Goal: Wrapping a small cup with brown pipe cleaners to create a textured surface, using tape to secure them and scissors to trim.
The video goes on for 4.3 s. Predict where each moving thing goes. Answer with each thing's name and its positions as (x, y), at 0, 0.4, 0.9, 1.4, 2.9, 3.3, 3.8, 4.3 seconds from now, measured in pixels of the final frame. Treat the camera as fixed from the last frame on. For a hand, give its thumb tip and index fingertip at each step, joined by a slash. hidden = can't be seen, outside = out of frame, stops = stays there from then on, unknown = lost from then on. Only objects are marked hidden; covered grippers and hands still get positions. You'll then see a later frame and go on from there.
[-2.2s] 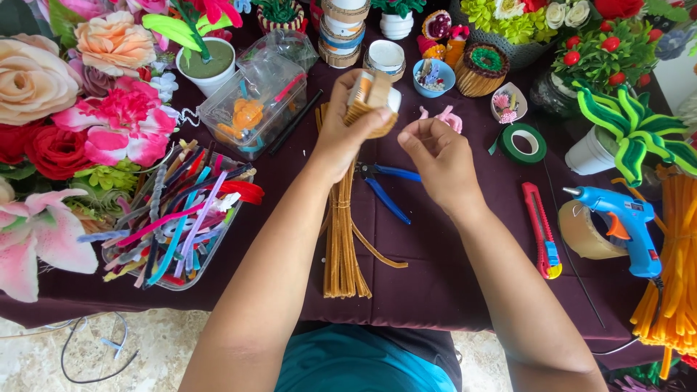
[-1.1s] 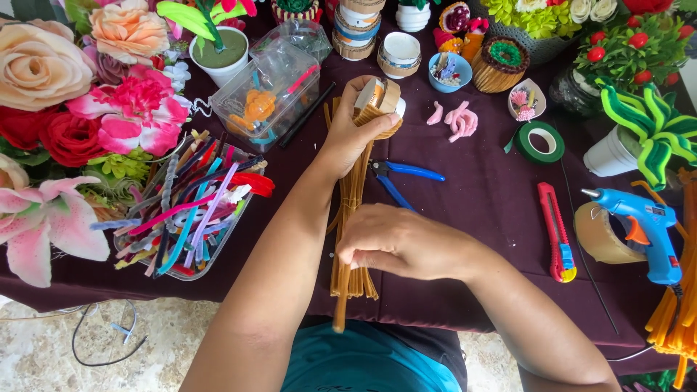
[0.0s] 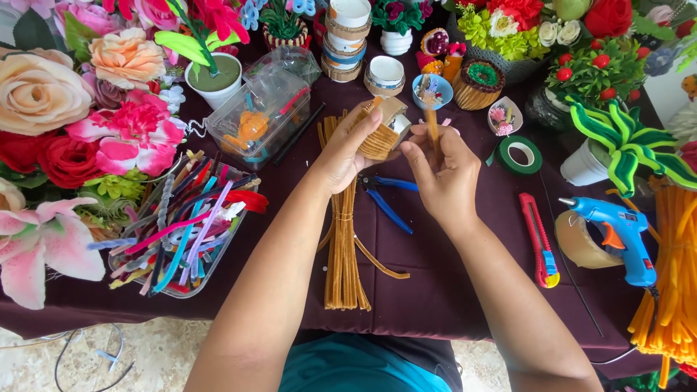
single brown pipe cleaner: (436, 142) (435, 143) (441, 125) (447, 172) (446, 168) (438, 171) (440, 192) (447, 202)
left hand: (382, 114)/(389, 102) (392, 117)/(393, 103) (386, 117)/(382, 96) (396, 129)/(384, 93) (398, 122)/(388, 94) (396, 119)/(387, 93) (400, 132)/(397, 101) (406, 144)/(397, 101)
right hand: (407, 142)/(415, 133) (403, 142)/(413, 136) (440, 125)/(433, 109) (414, 144)/(403, 131) (419, 147)/(400, 133) (403, 149)/(393, 133) (396, 123)/(381, 116) (395, 132)/(387, 123)

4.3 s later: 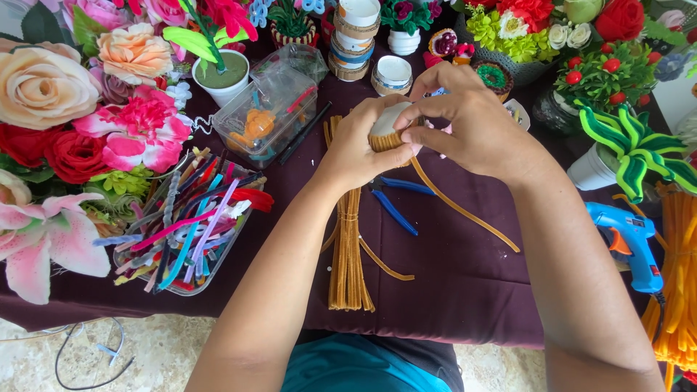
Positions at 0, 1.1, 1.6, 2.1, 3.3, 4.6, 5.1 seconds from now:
small white cup wrapped in brown pipe cleaners: (390, 128) (384, 121) (375, 120) (367, 119) (367, 118) (352, 112) (373, 120)
single brown pipe cleaner: (455, 206) (455, 155) (478, 151) (481, 108) (484, 104) (450, 175) (450, 175)
blue-handled wire cutters: (392, 194) (392, 194) (392, 194) (389, 190) (401, 152) (403, 153) (391, 194)
left hand: (414, 146)/(406, 103) (375, 99)/(385, 92) (386, 113)/(379, 102) (371, 94)/(365, 93) (382, 113)/(370, 91) (361, 100)/(347, 81) (383, 115)/(374, 88)
right hand: (404, 134)/(396, 125) (404, 133)/(402, 128) (423, 137)/(422, 134) (384, 214)/(402, 178) (400, 150)/(387, 157) (392, 161)/(404, 155) (408, 141)/(403, 140)

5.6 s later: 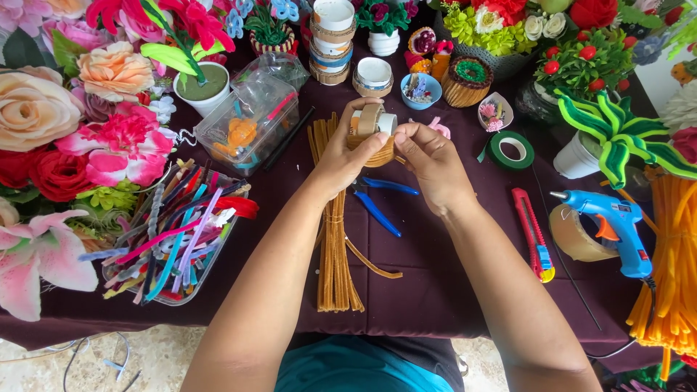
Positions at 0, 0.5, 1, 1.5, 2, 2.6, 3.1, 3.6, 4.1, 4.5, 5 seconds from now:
small white cup wrapped in brown pipe cleaners: (371, 133) (369, 123) (372, 122) (372, 123) (339, 111) (353, 119) (356, 119) (362, 117) stops
single brown pipe cleaner: (405, 162) (405, 162) (405, 162) (405, 162) (414, 175) (418, 137) (417, 135) (407, 159) (404, 161) (402, 162) (386, 151)
left hand: (389, 140)/(382, 105) (394, 138)/(378, 96) (392, 138)/(371, 89) (394, 139)/(377, 90) (319, 92)/(339, 90) (344, 109)/(364, 98) (335, 104)/(362, 107) (388, 139)/(367, 90) (389, 135)/(364, 90) (390, 134)/(366, 91) (384, 129)/(365, 92)
right hand: (394, 136)/(392, 138) (390, 133)/(389, 133) (387, 137)/(388, 136) (389, 136)/(389, 138) (381, 155)/(377, 143) (415, 124)/(413, 113) (418, 122)/(414, 111) (395, 139)/(394, 132) (388, 142)/(385, 136) stops

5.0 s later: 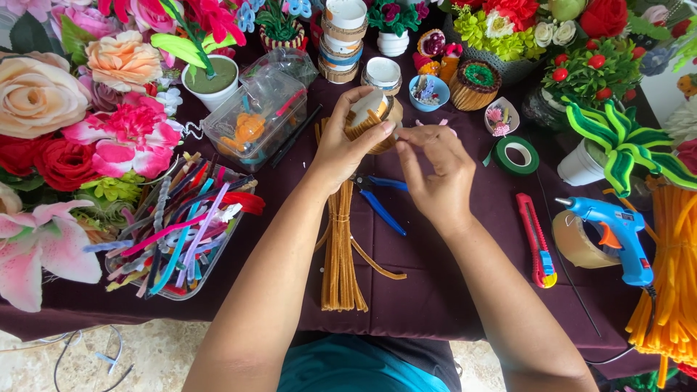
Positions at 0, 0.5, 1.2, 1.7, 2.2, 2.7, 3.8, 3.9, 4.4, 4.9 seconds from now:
small white cup wrapped in brown pipe cleaners: (374, 120) (377, 125) (384, 130) (364, 112) (372, 120) (372, 129) (351, 115) (356, 115) stops
single brown pipe cleaner: (414, 150) (417, 182) (415, 198) (407, 136) (428, 147) (437, 142) (430, 89) (437, 92) (448, 98) (449, 105)
blue-handled wire cutters: (380, 194) (380, 194) (380, 194) (380, 194) (380, 194) (380, 194) (390, 149) (390, 151) stops
left hand: (395, 129)/(377, 92) (398, 136)/(385, 99) (410, 153)/(395, 104) (378, 112)/(360, 85) (380, 116)/(373, 92) (386, 132)/(376, 108) (361, 106)/(345, 90) (368, 110)/(351, 90) (376, 116)/(358, 93) (376, 115)/(355, 90)
right hand: (400, 140)/(399, 132) (389, 125)/(384, 112) (402, 146)/(403, 150) (387, 137)/(388, 125) (395, 129)/(389, 129) (398, 132)/(393, 132) (387, 158)/(375, 153) (388, 158)/(376, 153) (389, 150)/(376, 158) (387, 147)/(374, 169)

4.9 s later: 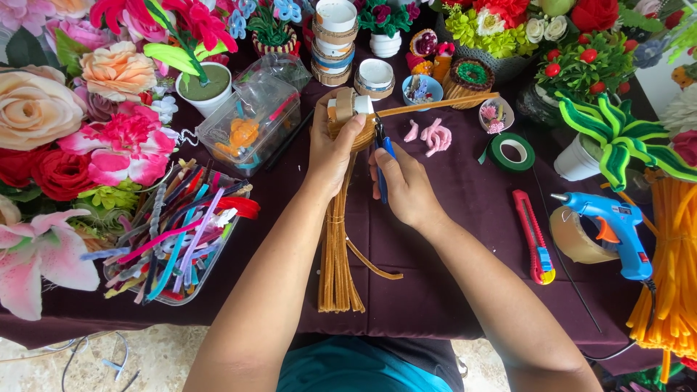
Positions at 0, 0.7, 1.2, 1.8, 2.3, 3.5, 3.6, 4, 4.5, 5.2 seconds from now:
small white cup wrapped in brown pipe cleaners: (351, 120) (324, 108) (364, 125) (373, 131) (373, 122) (345, 115) (343, 116) (341, 114) (367, 126) (365, 120)
single brown pipe cleaner: (437, 105) (393, 153) (393, 153) (393, 153) (393, 153) (393, 153) (391, 155) (397, 146) (401, 134) (389, 133)
blue-handled wire cutters: (383, 157) (370, 182) (376, 190) stops
left hand: (367, 117)/(346, 93) (327, 101)/(309, 87) (378, 130)/(364, 96) (388, 137)/(377, 100) (392, 130)/(366, 93) (354, 106)/(341, 84) (345, 101)/(346, 89) (342, 95)/(348, 93) (360, 110)/(365, 88) (396, 135)/(368, 95)
right hand: (379, 148)/(367, 170) (360, 194)/(381, 171) (411, 126)/(399, 127) (395, 137)/(392, 143) (394, 130)/(391, 133) (386, 151)/(379, 140) (382, 156)/(376, 145) (394, 148)/(393, 145) (409, 131)/(402, 130) (392, 136)/(393, 133)

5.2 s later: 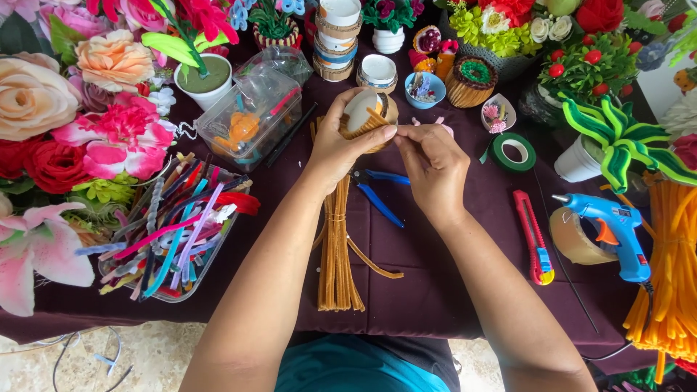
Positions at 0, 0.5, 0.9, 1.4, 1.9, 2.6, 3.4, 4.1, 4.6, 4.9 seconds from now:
small white cup wrapped in brown pipe cleaners: (369, 117) (370, 119) (370, 121) (376, 129) (376, 133) (376, 129) (366, 124) (370, 126) (336, 114) (341, 114)
single brown pipe cleaner: (397, 131) (396, 132) (394, 133) (407, 162) (407, 179) (398, 174) (391, 129) (400, 134) (378, 97) (387, 92)
blue-handled wire cutters: (378, 186) (378, 186) (378, 186) (378, 186) (378, 186) (378, 186) (378, 186) (378, 186) (373, 183) (390, 151)
left hand: (400, 132)/(372, 92) (396, 127)/(372, 90) (395, 123)/(372, 93) (394, 135)/(387, 106) (400, 141)/(393, 114) (407, 154)/(389, 104) (371, 116)/(367, 102) (380, 126)/(368, 101) (337, 91)/(332, 93) (351, 103)/(339, 94)
right hand: (396, 134)/(398, 131) (400, 137)/(392, 130) (399, 137)/(390, 129) (399, 124)/(387, 116) (398, 128)/(383, 122) (394, 142)/(395, 142) (391, 129)/(384, 128) (393, 132)/(389, 136) (373, 212)/(389, 173) (388, 163)/(377, 155)

